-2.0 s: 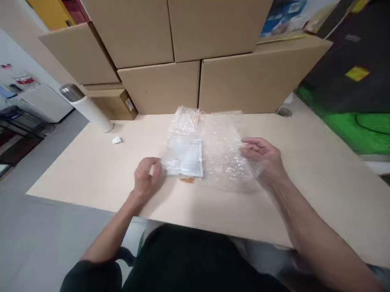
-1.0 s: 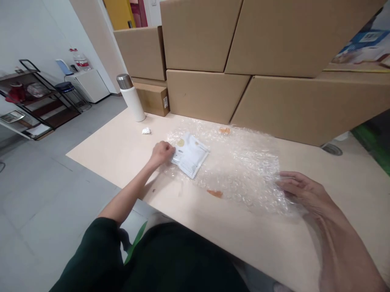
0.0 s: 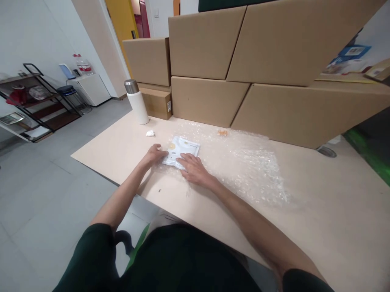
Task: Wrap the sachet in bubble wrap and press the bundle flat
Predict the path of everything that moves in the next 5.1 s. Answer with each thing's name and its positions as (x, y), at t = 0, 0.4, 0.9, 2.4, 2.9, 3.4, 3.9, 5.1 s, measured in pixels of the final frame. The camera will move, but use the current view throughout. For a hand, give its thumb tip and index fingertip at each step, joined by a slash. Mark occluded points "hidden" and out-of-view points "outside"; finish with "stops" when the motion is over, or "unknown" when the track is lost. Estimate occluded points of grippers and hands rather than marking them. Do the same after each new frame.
white sachet with yellow circles: (181, 152) (192, 151) (218, 159) (254, 165) (264, 194) (233, 165) stops
clear bubble wrap sheet: (222, 162) (227, 159) (235, 160) (254, 161) (260, 194) (231, 170) (231, 171) (235, 169)
left hand: (170, 152)/(165, 149) (180, 135)/(189, 146) (231, 168)/(223, 170) (268, 185)/(271, 175) (231, 135)/(249, 155) (223, 156)/(221, 143) (219, 179)/(223, 149) (235, 190)/(233, 157)
right hand: (183, 170)/(176, 161) (190, 171)/(187, 159) (234, 180)/(230, 175) (260, 154)/(268, 157) (278, 165)/(275, 164) (238, 160)/(244, 149) (238, 191)/(241, 155) (256, 165)/(257, 164)

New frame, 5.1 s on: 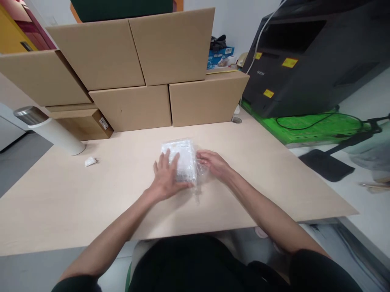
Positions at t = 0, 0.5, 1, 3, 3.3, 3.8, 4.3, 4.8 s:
white sachet with yellow circles: (180, 161) (180, 162) (142, 166) hidden (124, 185) (120, 184) (139, 181) (151, 178)
clear bubble wrap sheet: (184, 165) (186, 164) (165, 166) (170, 174) (169, 173) (166, 173) (160, 170) (167, 167)
left hand: (190, 184)/(179, 155) (177, 171)/(184, 164) (129, 174)/(126, 170) unknown
right hand: (197, 154)/(198, 153) (197, 161)/(198, 155) (203, 152)/(205, 147) (206, 173)/(208, 162) (191, 169)/(187, 160) (115, 207)/(118, 195) (141, 178)/(135, 189) (159, 176)/(158, 180)

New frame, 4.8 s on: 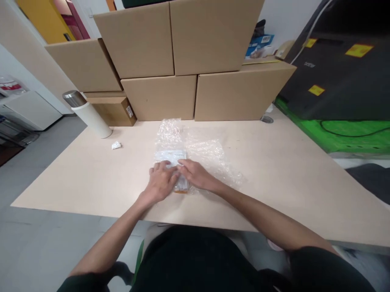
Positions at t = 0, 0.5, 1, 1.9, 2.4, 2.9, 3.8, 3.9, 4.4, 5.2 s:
white sachet with yellow circles: (171, 166) (182, 164) (204, 163) (211, 190) (203, 166) (201, 163) stops
clear bubble wrap sheet: (188, 158) (196, 155) (209, 155) (217, 186) (207, 167) (203, 164) (203, 163) (202, 164) (204, 163) (206, 163)
left hand: (176, 172)/(175, 167) (174, 155)/(177, 149) (223, 175)/(219, 164) (193, 142)/(202, 149) (200, 155)/(197, 147) (196, 153)/(182, 138) (193, 179)/(192, 144) (192, 178)/(191, 144) (191, 175)/(191, 141) (194, 175)/(193, 148)
right hand: (179, 165)/(177, 169) (191, 155)/(182, 159) (229, 160)/(226, 159) (222, 171)/(215, 162) (210, 148)/(212, 147) (216, 173)/(218, 153) (214, 185)/(212, 155) (216, 184)/(212, 156) (216, 181)/(212, 156) (226, 167)/(220, 159)

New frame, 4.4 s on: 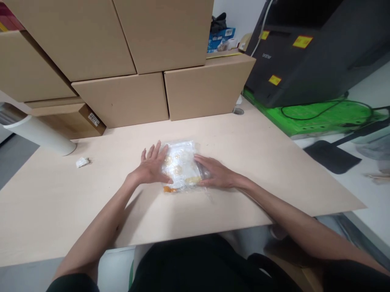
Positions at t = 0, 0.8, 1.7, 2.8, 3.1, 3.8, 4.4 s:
white sachet with yellow circles: (182, 165) (184, 165) (182, 164) (167, 160) (139, 167) (153, 175) (156, 176)
clear bubble wrap sheet: (183, 167) (186, 167) (182, 166) (177, 163) (162, 161) (159, 164) (162, 167)
left hand: (172, 182)/(168, 146) (175, 182)/(171, 152) (172, 185)/(168, 150) (152, 158)/(150, 145) (129, 170)/(127, 161) (100, 199)/(81, 193) (137, 181)/(137, 189)
right hand: (197, 185)/(192, 158) (204, 169)/(198, 161) (196, 181)/(191, 166) (197, 176)/(195, 163) (196, 173)/(195, 162) (211, 172)/(212, 164) (212, 177)/(214, 168)

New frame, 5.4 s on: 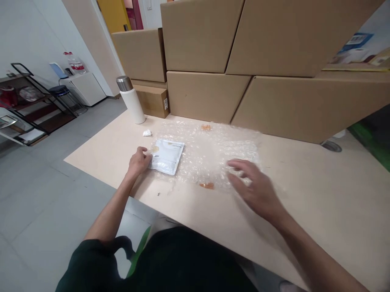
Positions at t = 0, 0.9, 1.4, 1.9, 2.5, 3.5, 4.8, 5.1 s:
white sachet with yellow circles: (166, 157) (165, 159) (164, 158) (193, 159) (192, 162) (229, 161) (223, 164) (225, 166)
clear bubble wrap sheet: (205, 158) (206, 160) (207, 160) (214, 161) (215, 163) (233, 159) (224, 169) (225, 170)
right hand: (229, 174)/(224, 166) (180, 162)/(179, 155) (172, 165)/(170, 164) (202, 172)/(201, 172) (200, 164)/(198, 171) (237, 153)/(242, 155) (238, 162)/(245, 152) (237, 174)/(238, 159)

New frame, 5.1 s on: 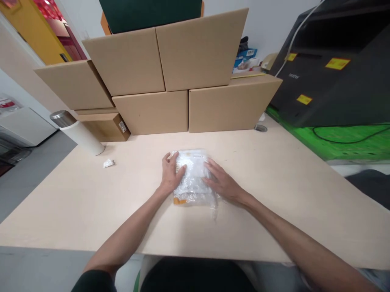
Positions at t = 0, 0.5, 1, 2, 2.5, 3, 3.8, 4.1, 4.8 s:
white sachet with yellow circles: (193, 174) (191, 174) (193, 171) (197, 173) (194, 172) (193, 171) (193, 171) (193, 170) (205, 176)
clear bubble wrap sheet: (194, 178) (192, 180) (193, 175) (198, 177) (195, 176) (194, 177) (195, 177) (194, 176) (206, 182)
left hand: (184, 166)/(177, 153) (181, 166)/(175, 155) (183, 164)/(181, 154) (199, 174)/(192, 160) (180, 163)/(174, 151) (175, 155)/(175, 160) (177, 154)/(177, 151) (186, 159)/(181, 153) (196, 169)/(190, 160)
right hand: (203, 180)/(200, 164) (210, 183)/(213, 186) (207, 189)/(208, 189) (216, 170)/(210, 171) (204, 187)/(200, 172) (206, 186)/(202, 173) (207, 187)/(200, 174) (207, 187)/(200, 175) (214, 164)/(215, 161)

